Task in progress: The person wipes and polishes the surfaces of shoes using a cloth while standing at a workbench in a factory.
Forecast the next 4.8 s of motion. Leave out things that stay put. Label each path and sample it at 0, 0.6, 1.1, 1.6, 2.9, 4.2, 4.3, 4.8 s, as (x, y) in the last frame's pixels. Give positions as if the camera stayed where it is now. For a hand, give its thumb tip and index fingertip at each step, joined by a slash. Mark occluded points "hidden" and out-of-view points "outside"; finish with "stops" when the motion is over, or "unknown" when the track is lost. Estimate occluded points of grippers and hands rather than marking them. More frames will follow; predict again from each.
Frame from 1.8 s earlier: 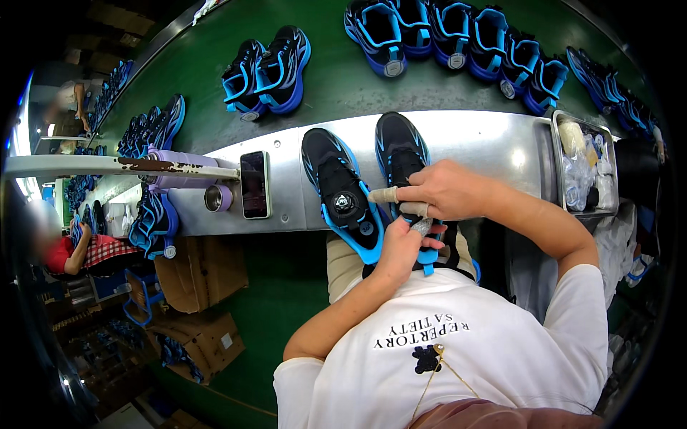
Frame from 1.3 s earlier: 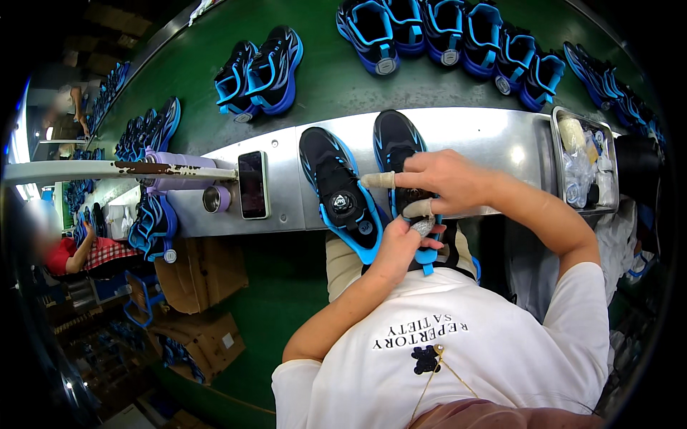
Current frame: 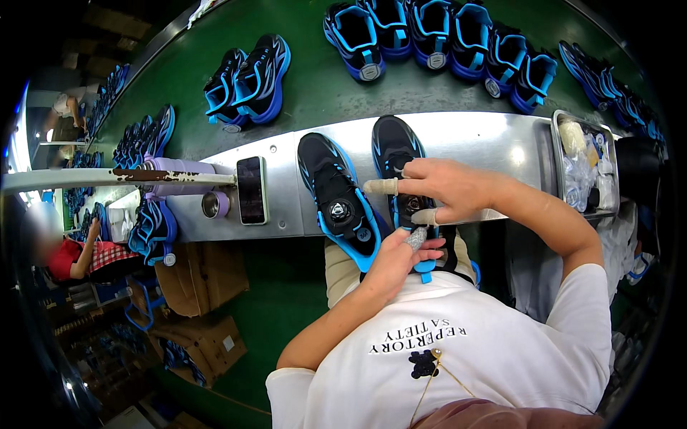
black and blue sneaker with dial: (403, 180) (403, 182) (410, 188) (407, 187) (405, 189) (410, 200) stops
left hand: (420, 238)/(433, 228) (418, 239)/(433, 224) (415, 247)/(420, 232) (408, 217)/(400, 204) (425, 239)/(435, 222) (371, 248)/(386, 240) (348, 242)/(360, 230) (364, 239)/(373, 222)
right hand: (416, 216)/(373, 188) (422, 217)/(378, 202) (447, 172)/(449, 132) (414, 225)/(405, 173) (421, 223)/(406, 200) (410, 185)/(394, 169) (376, 203)/(348, 176) (361, 214)/(314, 210)

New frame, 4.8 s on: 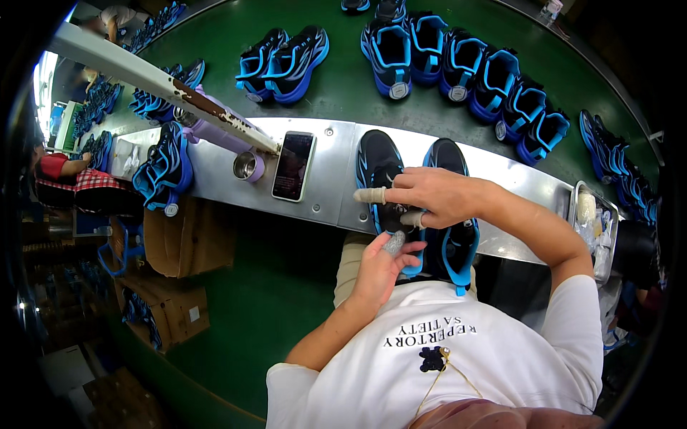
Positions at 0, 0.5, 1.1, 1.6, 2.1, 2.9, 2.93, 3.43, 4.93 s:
black and blue sneaker with dial: (384, 188) (386, 189) (384, 189) (398, 199) (401, 197) (400, 195) (399, 195) (401, 201) (385, 41)
black and blue sneaker with dial: (452, 214) (452, 214) (452, 214) (452, 214) (452, 214) (452, 214) (452, 214) (458, 215) (425, 75)
black and blue sneaker with round tag: (388, 59) (388, 59) (388, 59) (388, 59) (388, 59) (388, 59) (388, 59) (388, 59) (338, 51)
black and blue sneaker with dial: (427, 48) (427, 48) (427, 48) (427, 48) (427, 48) (427, 48) (427, 48) (427, 48) (475, 83)
left hand: (396, 240)/(407, 227) (401, 241)/(412, 228) (403, 241)/(414, 230) (407, 220)/(404, 192) (407, 229)/(416, 194) (409, 228)/(408, 209) (408, 230)/(410, 211) (441, 275)/(448, 257) (375, 55)/(367, 48)
right hand: (406, 215)/(368, 198) (401, 227)/(368, 205) (402, 226)/(370, 209) (386, 148)/(376, 119) (379, 152)/(372, 126) (379, 153)/(371, 126) (379, 153)/(371, 125) (378, 147)/(372, 125) (498, 105)/(506, 95)

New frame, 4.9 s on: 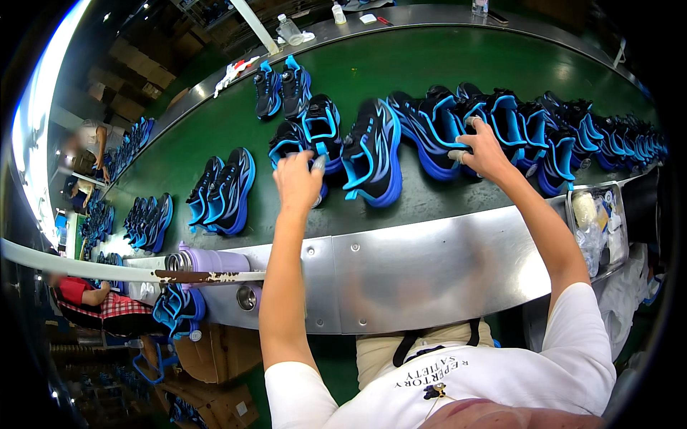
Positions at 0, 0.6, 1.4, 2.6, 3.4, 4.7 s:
black and blue sneaker with round tag: (292, 156) (388, 290) (399, 301) (411, 297) (420, 296) (426, 292)
black and blue sneaker with dial: (429, 132) (442, 281) (456, 313) (478, 309) (488, 301) (488, 294)
left hand: (319, 164)/(310, 158) (410, 347)/(407, 335) (400, 318)/(415, 296) (414, 317)/(422, 300) (463, 341)/(473, 325) (431, 317)/(440, 295)
right hand: (452, 159)/(458, 143) (463, 338)/(464, 328) (461, 292)/(441, 272) (474, 312)/(463, 302) (481, 303)/(475, 289) (489, 308)/(480, 293)

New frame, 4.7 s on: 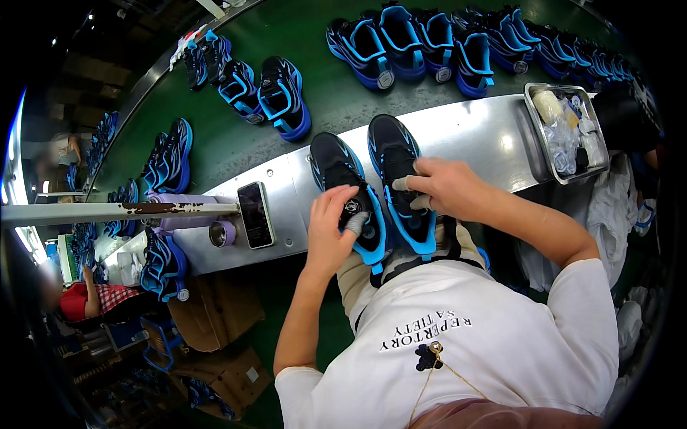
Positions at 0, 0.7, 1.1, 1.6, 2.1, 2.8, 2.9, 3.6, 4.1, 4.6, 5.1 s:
black and blue sneaker with round tag: (346, 193) (352, 195) (370, 184) stops
black and blue sneaker with dial: (401, 182) (406, 182) (407, 180) (408, 174) (409, 174) (412, 173) (412, 174) (417, 179) (417, 178) (419, 177) (426, 174)
left hand: (354, 218)/(355, 192) (359, 214)/(355, 188) (416, 237)/(426, 219) (427, 226)/(436, 208) (428, 227)/(437, 208) (431, 225)/(439, 209) (432, 224)/(440, 207) (432, 233)/(442, 220) (424, 200)/(409, 192) (427, 201)/(412, 190) (420, 205)/(421, 180)
right hand: (418, 204)/(402, 187) (421, 207)/(405, 190) (428, 202)/(395, 170) (420, 204)/(384, 188) (423, 211)/(386, 188) (427, 208)/(389, 195) (425, 208)/(391, 191) (439, 163)/(433, 129) (427, 211)/(416, 153) (429, 209)/(418, 153) (439, 213)/(423, 152)

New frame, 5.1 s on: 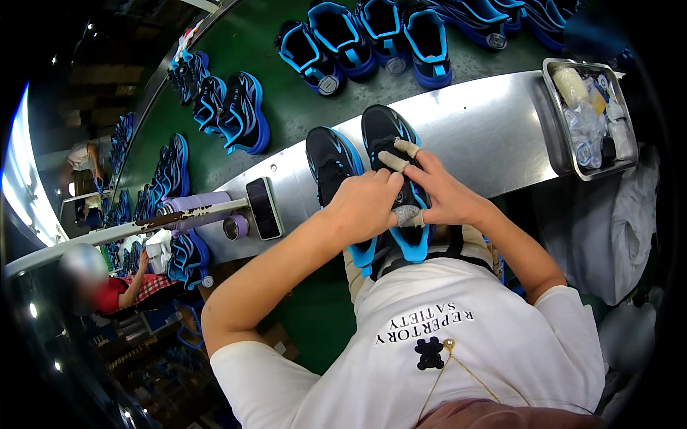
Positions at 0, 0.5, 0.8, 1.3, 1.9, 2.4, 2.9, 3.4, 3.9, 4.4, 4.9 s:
black and blue sneaker with round tag: (337, 180) (337, 180) (337, 180) (337, 180) (337, 180) (337, 180) (337, 180) (337, 180) (358, 191) stops
left hand: (389, 211)/(390, 185) (390, 215)/(396, 190) (400, 221)/(399, 203) (413, 227)/(427, 214) (416, 226)/(428, 210) (410, 221)/(423, 210) (427, 234)/(434, 217) (447, 261)/(481, 230) (362, 224)/(367, 198) (357, 217)/(355, 187) (365, 213)/(350, 190)
right hand: (408, 220)/(388, 157) (411, 219)/(391, 161) (418, 218)/(399, 160) (428, 203)/(400, 172) (424, 204)/(401, 180) (410, 175)/(396, 162) (380, 126)/(371, 117) (293, 66)/(294, 71) (325, 159)/(312, 141) (326, 154)/(311, 141) (329, 151)/(313, 138)

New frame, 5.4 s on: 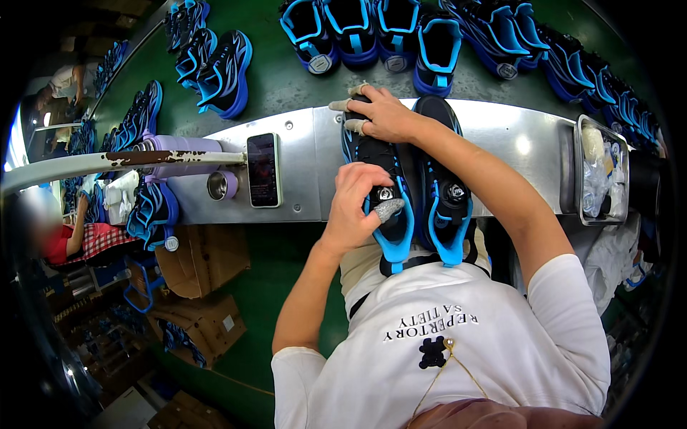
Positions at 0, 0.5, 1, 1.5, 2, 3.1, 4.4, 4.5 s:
left hand: (392, 204)/(382, 181) (394, 201)/(387, 184) (381, 199)/(367, 186) (373, 206)/(362, 193) (377, 204)/(372, 194) (378, 222)/(391, 211) (398, 231)/(404, 217) (405, 237)/(408, 222)
right hand: (351, 125)/(334, 106) (349, 127)/(334, 107) (398, 217)/(366, 160) (396, 210)/(365, 154) (397, 207)/(370, 158) (396, 207)/(373, 180) (385, 192)/(371, 169) (382, 186)/(369, 162)

